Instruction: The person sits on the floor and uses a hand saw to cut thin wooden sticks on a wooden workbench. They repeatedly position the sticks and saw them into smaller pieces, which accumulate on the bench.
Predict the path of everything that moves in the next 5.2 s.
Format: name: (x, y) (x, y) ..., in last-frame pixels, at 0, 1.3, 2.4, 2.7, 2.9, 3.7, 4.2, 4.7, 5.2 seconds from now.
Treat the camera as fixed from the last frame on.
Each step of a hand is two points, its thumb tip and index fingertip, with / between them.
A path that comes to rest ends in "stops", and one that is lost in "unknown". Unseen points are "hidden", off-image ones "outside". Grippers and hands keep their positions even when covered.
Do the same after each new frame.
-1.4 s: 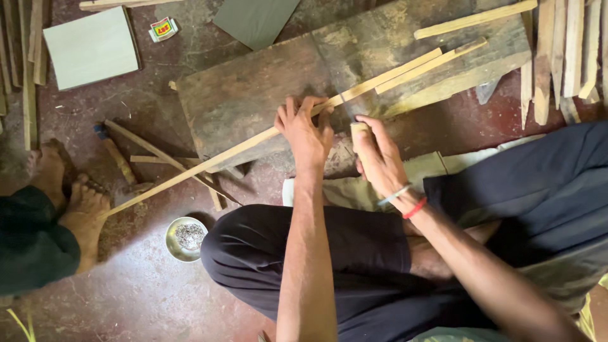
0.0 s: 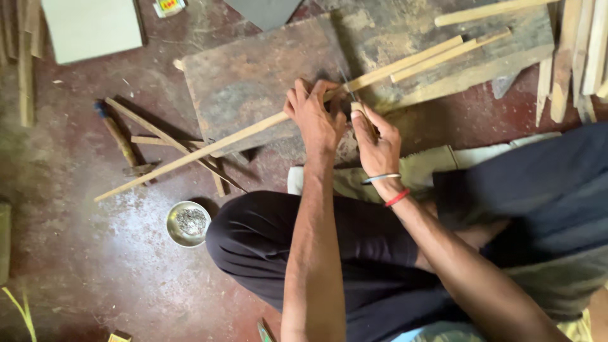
hand saw with wooden handle: (351, 93) (358, 105) (366, 104) (356, 102) (357, 100) (345, 77) (364, 113) (362, 110) (350, 80)
long thin wooden stick: (280, 118) (280, 117) (284, 118) (283, 118) (281, 116) (280, 111) (291, 120) (285, 112) (280, 104)
right hand: (359, 122)/(360, 110) (361, 114)/(360, 95) (377, 126)/(375, 113) (366, 121)/(366, 113) (370, 123)/(368, 116) (365, 109)/(362, 110) (363, 112)/(359, 112) (368, 118)/(364, 117) (368, 114)/(365, 113)

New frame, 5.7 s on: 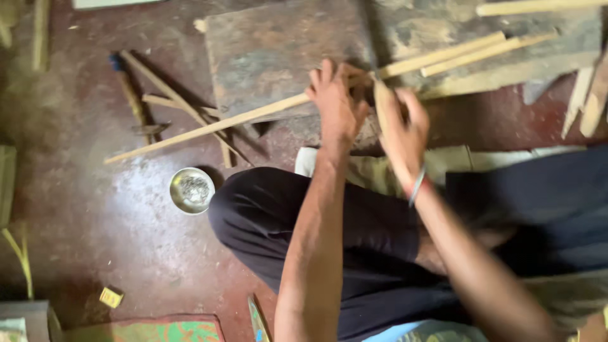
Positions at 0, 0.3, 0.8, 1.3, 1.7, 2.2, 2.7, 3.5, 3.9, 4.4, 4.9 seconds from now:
hand saw with wooden handle: (377, 79) (374, 79) (387, 109) (383, 106) (377, 133) (382, 124) (389, 89) (388, 107) (389, 99) (394, 106) (382, 88)
left hand: (355, 100)/(351, 69) (356, 98)/(354, 70) (359, 92)/(357, 61) (366, 98)/(367, 73) (355, 94)/(348, 64) (352, 98)/(349, 76) (352, 93)/(351, 65) (359, 91)/(362, 72) (353, 96)/(355, 73) (369, 100)/(363, 72) (365, 111)/(365, 88)
right hand: (383, 102)/(381, 104) (384, 106)/(381, 110) (390, 106)/(388, 105) (394, 125)/(392, 119) (375, 134)/(374, 134) (394, 159)/(396, 142) (389, 107)/(388, 109) (398, 125)/(398, 130) (386, 105)/(386, 110) (398, 121)/(398, 126) (392, 116)/(395, 118)

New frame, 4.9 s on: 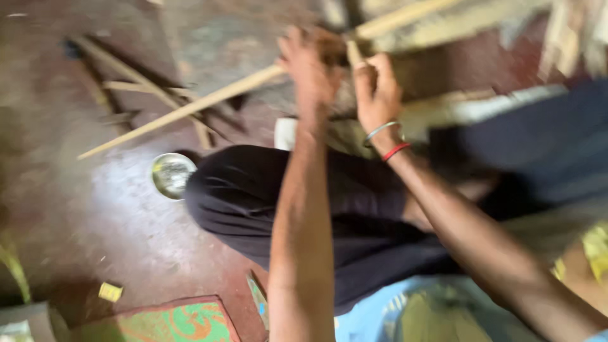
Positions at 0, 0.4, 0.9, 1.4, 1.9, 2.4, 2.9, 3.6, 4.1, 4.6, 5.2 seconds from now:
hand saw with wooden handle: (351, 46) (371, 65) (353, 14) (369, 45) (365, 60) (345, 43) (356, 24) (384, 85) (352, 60) (359, 30) (359, 53)
long thin wooden stick: (279, 69) (276, 52) (279, 52) (288, 44) (273, 47) (262, 55) (276, 51) (296, 70) (266, 59) (278, 52) (276, 62)
left hand: (339, 74)/(335, 48) (332, 44)/(328, 21) (337, 48)/(325, 13) (337, 47)/(333, 12) (337, 44)/(329, 11) (337, 55)/(335, 21) (344, 64)/(331, 26) (351, 61)/(336, 15) (332, 54)/(330, 28) (353, 67)/(348, 35) (347, 58)/(338, 26)
right hand: (365, 77)/(369, 78) (378, 88)/(379, 94) (366, 56)/(370, 63) (370, 60)/(372, 67) (372, 61)/(372, 69) (368, 69)/(369, 68) (371, 67)/(372, 75) (373, 59)/(374, 67) (373, 78)/(372, 83) (378, 74)/(379, 82) (376, 91)/(378, 87)

